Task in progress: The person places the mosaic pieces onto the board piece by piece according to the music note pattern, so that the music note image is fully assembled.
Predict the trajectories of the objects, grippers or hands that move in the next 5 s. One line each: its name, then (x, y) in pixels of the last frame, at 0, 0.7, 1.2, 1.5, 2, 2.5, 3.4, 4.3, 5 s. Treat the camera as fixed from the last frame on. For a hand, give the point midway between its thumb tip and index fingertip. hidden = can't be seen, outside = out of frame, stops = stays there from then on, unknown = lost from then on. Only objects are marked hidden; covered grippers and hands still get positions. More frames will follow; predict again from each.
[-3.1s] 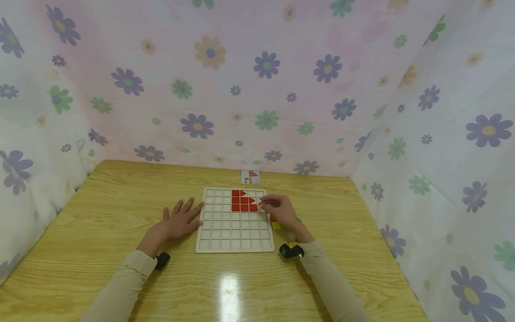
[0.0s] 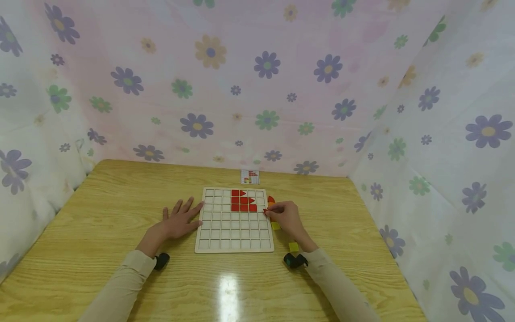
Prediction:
right hand: (271, 212) (265, 208) (264, 209) (264, 209) (265, 209) (266, 209) (281, 206) (280, 208) (273, 204)

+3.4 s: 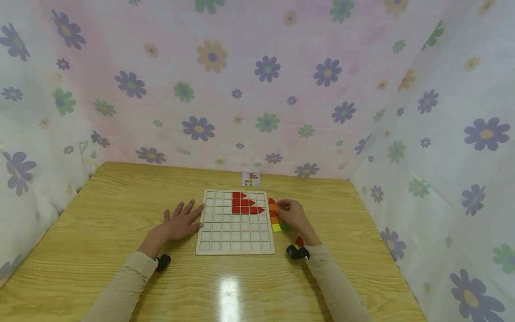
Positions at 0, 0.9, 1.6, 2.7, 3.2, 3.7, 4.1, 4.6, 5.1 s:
orange square tile: (273, 207) (273, 206) (269, 205) (238, 214) stops
right hand: (281, 208) (281, 210) (273, 206) (245, 214) stops

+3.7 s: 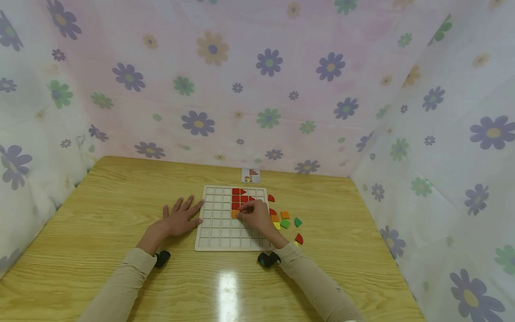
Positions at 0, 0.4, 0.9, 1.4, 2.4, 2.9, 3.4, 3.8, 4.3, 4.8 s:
green square tile: (285, 224) (285, 224) (285, 224) (285, 224) (285, 223) (284, 223) (283, 223) (279, 218) (251, 225) (235, 224)
right hand: (241, 214) (242, 214) (241, 214) (242, 213) (291, 225) (291, 226) (289, 226) (285, 218) (258, 225) (241, 224)

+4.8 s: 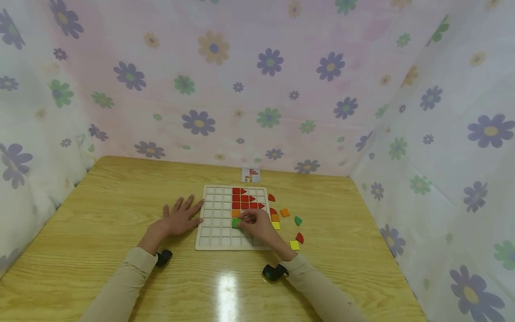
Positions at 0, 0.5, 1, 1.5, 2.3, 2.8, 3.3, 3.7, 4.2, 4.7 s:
right hand: (242, 223) (241, 221) (242, 221) (242, 221) (243, 223) (243, 222) (284, 209) (292, 214) stops

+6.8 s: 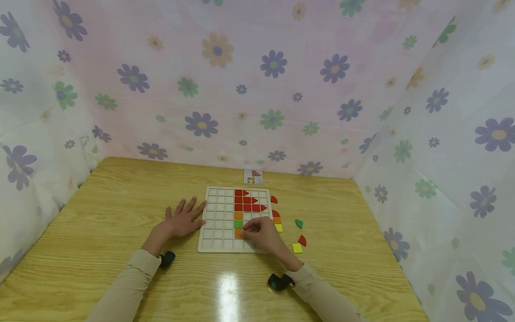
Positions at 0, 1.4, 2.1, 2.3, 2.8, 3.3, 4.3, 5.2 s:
red quarter-circle tile: (274, 199) (274, 199) (274, 199) (274, 199) (274, 199) (274, 199) (256, 218) (238, 243)
right hand: (245, 234) (245, 235) (265, 218) (276, 207) (283, 199) (277, 200) (260, 218) (242, 245)

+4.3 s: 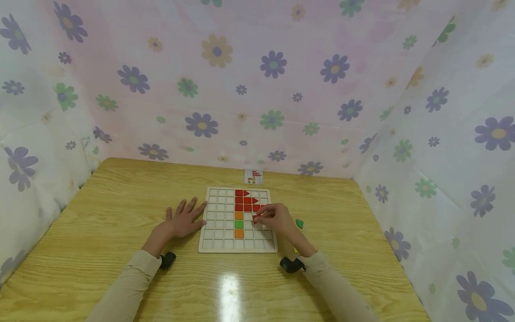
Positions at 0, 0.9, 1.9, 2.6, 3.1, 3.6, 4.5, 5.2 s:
red quarter-circle tile: (257, 218) (239, 243) (238, 243) (239, 243) (239, 243) (239, 243) hidden hidden
yellow square tile: (279, 228) (279, 228) (279, 228) (279, 228) (279, 228) (279, 229) (240, 243) (231, 243)
right hand: (260, 218) (242, 245) (242, 245) (247, 240) (280, 226) (285, 231) (246, 244) (236, 244)

